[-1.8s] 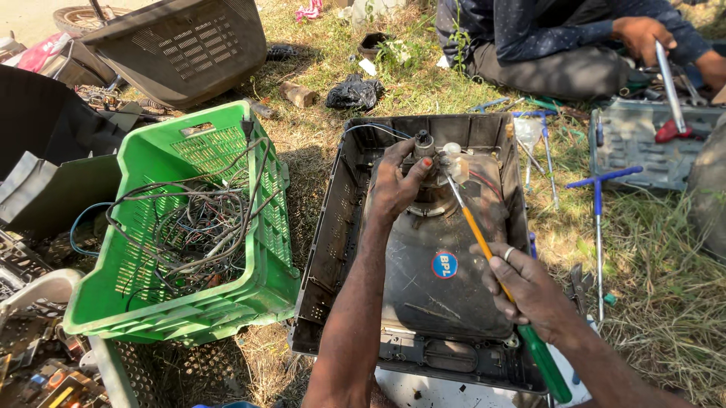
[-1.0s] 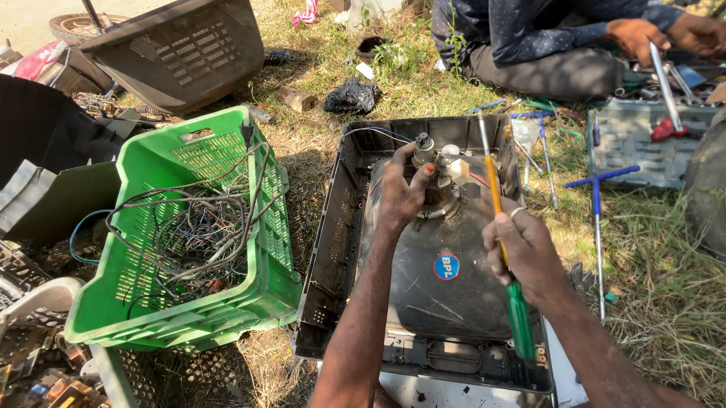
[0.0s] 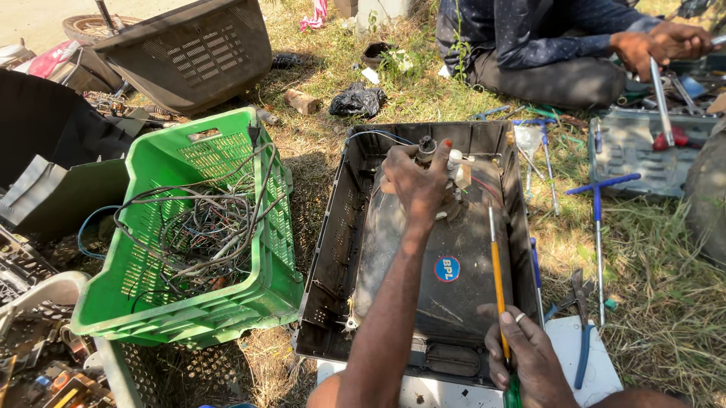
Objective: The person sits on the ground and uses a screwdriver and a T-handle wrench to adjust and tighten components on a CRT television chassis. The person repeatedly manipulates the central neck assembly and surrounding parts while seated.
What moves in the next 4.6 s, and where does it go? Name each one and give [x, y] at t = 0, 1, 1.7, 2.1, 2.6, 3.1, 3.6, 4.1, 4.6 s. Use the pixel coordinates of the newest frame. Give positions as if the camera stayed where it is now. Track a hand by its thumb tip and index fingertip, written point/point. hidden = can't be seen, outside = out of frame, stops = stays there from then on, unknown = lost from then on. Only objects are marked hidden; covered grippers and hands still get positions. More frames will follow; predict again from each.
long screwdriver with orange shaft and green handle: [503, 317] [382, 323] [483, 336] [475, 302] [470, 298] [482, 304] [501, 291] [504, 291] [481, 284]
small metal clamp ring: [425, 156] [88, 323] hidden hidden hidden hidden hidden hidden hidden
brownish plastic ring collar: [428, 171] [428, 171] [428, 171] [428, 171] [428, 171] [424, 165] [421, 135] [355, 227] hidden
left hand: [447, 146]/[416, 151] [146, 314]/[114, 312] [444, 228]/[441, 210] [454, 211]/[450, 197] [452, 210]/[449, 195] [431, 180]/[407, 155] [437, 145]/[410, 145] [367, 242]/[349, 217] [325, 242]/[316, 222]
right hand: [504, 308]/[479, 310] [393, 345]/[377, 335] [507, 398]/[484, 352] [492, 366]/[487, 325] [481, 358]/[481, 322] [499, 372]/[494, 336] [514, 360]/[509, 326] [524, 368]/[517, 329] [512, 356]/[499, 328]

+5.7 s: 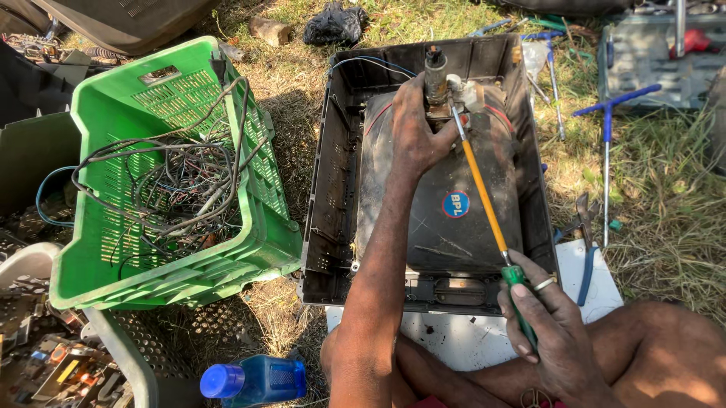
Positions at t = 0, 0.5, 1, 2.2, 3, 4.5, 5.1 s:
long screwdriver with orange shaft and green handle: [496, 229] [484, 232] [482, 231] [485, 231] [510, 229] [466, 226] [469, 234]
left hand: [463, 121]/[426, 72] [463, 117]/[426, 75] [466, 116]/[428, 76] [467, 118]/[429, 78] [450, 121]/[432, 79] [452, 165]/[475, 165] [456, 177]/[474, 178]
right hand: [521, 292]/[508, 259] [518, 297]/[481, 284] [514, 290]/[477, 283] [517, 306]/[490, 265] [556, 300]/[527, 253] [492, 283]/[455, 274] [496, 284]/[468, 277]

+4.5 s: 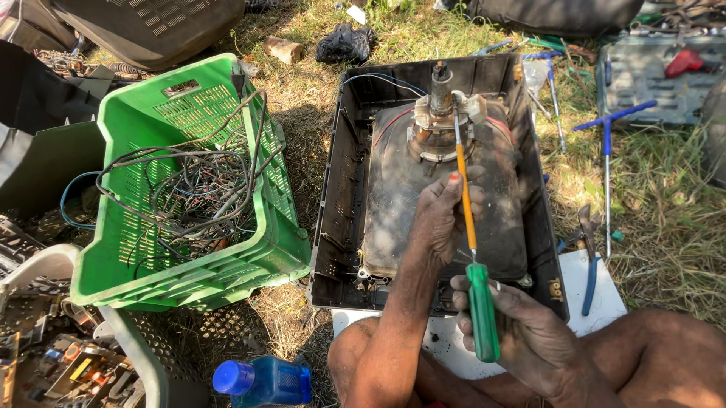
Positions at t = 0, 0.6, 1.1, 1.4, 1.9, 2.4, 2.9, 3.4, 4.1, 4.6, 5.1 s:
long screwdriver with orange shaft and green handle: [470, 232] [473, 240] [487, 241] [487, 237] [487, 245] [458, 235] [462, 234] [468, 238] [502, 240] [475, 235] [505, 208]
left hand: [456, 174]/[478, 174] [460, 185]/[477, 187] [470, 186]/[484, 185] [480, 184]/[481, 189] [476, 173]/[481, 174] [466, 183]/[478, 176] [470, 195]/[482, 195] [460, 175]/[480, 178] [436, 123]/[430, 97] [434, 126]/[429, 98] [447, 127]/[432, 98]
right hand: [495, 288]/[460, 279] [499, 288]/[472, 283] [504, 251]/[476, 254] [479, 236]/[487, 240] [480, 228]/[480, 230] [497, 144]/[496, 159] [459, 103]/[462, 105] [517, 140]/[511, 152] [511, 263]/[500, 234] [477, 263]/[476, 235] [507, 236]/[505, 204]

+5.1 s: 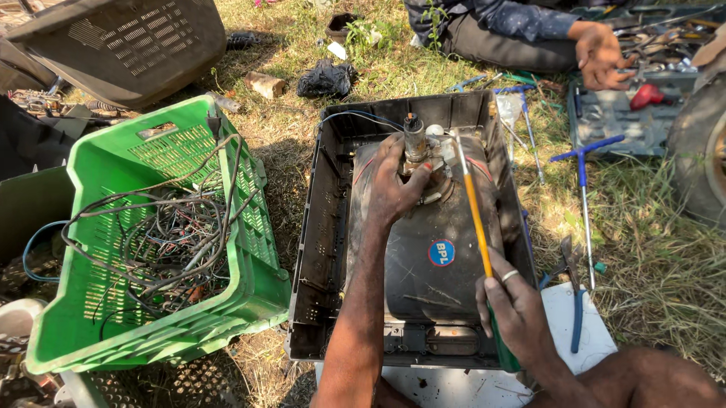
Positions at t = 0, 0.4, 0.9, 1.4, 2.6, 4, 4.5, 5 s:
long screwdriver with orange shaft and green handle: [484, 249] [477, 274] [480, 271] [475, 263] [482, 263] [473, 270] stops
metal hammer with dark handle: hidden hidden hidden hidden [614, 396] [573, 165] [555, 141] hidden
left hand: [423, 168]/[408, 139] [430, 168]/[418, 135] [431, 166]/[416, 136] [437, 152]/[411, 131] [439, 151]/[416, 128] [432, 157]/[415, 144] [434, 156]/[416, 143] [431, 172]/[415, 131]
right hand: [488, 279]/[485, 244] [487, 303]/[476, 270] [493, 297]/[479, 263] [548, 307]/[534, 301] outside [577, 102]/[563, 103] [564, 228]/[534, 230] [510, 341]/[475, 317]

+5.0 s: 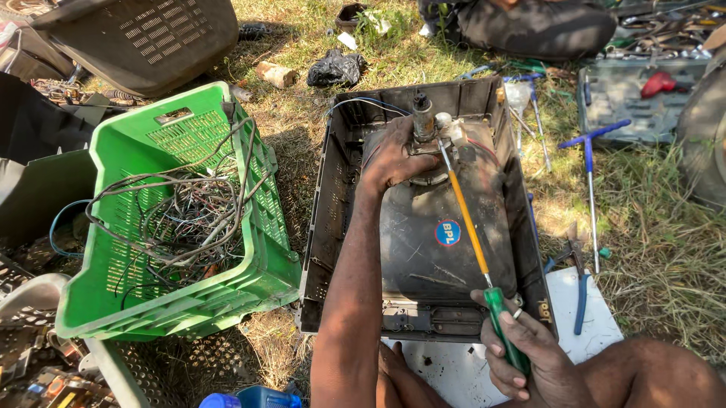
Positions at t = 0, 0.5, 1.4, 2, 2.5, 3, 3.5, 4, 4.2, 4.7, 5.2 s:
long screwdriver with orange shaft and green handle: [478, 252] [480, 265] [477, 256] [477, 257] [475, 257] [479, 252] [491, 260] [482, 264] [481, 261] [483, 265] [479, 257]
left hand: [437, 157]/[422, 118] [460, 162]/[432, 122] [460, 154]/[436, 125] [457, 155]/[432, 123] [445, 178]/[433, 181] [457, 184]/[473, 185] [467, 198]/[478, 201] [465, 198]/[473, 202] [462, 198]/[472, 201] [456, 196]/[469, 189] [453, 170]/[452, 167]
right hand: [510, 319]/[478, 297] [496, 326]/[473, 305] [488, 326]/[481, 301] [505, 302]/[477, 297] [484, 298]/[492, 289] [495, 259]/[465, 260] [490, 256]/[492, 258] [488, 253]/[478, 252] [487, 255]/[474, 258] [486, 253]/[474, 255] [513, 301]/[478, 297]

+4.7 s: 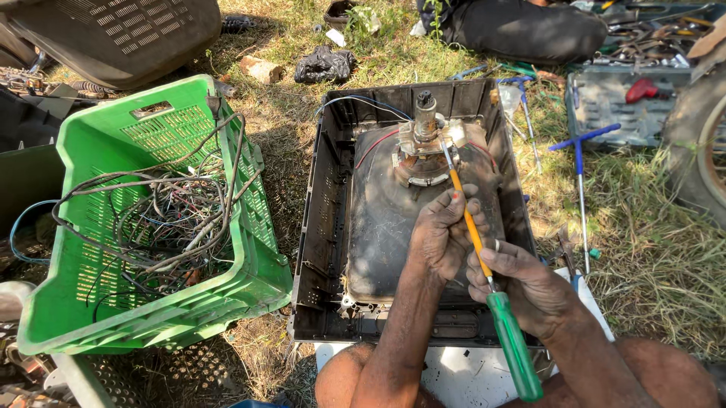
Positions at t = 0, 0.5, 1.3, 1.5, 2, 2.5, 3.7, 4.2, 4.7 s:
long screwdriver with orange shaft and green handle: [485, 266] [483, 258] [482, 251] [493, 245] [486, 252] [486, 246] [491, 246] [501, 247] [478, 246]
left hand: [457, 196]/[469, 190] [453, 170]/[453, 167] [448, 165]/[460, 165] [451, 159]/[456, 162] [452, 162]/[455, 166] [448, 161]/[455, 164] [453, 165]/[463, 167] [456, 171]/[466, 169] [447, 168]/[457, 168]
right hand: [490, 255]/[477, 256] [521, 303]/[488, 299] [503, 304]/[480, 298] [545, 295]/[497, 290] [532, 298]/[485, 287] [532, 299]/[484, 286] [505, 304]/[487, 294] [507, 310]/[497, 288] [500, 315]/[483, 293]

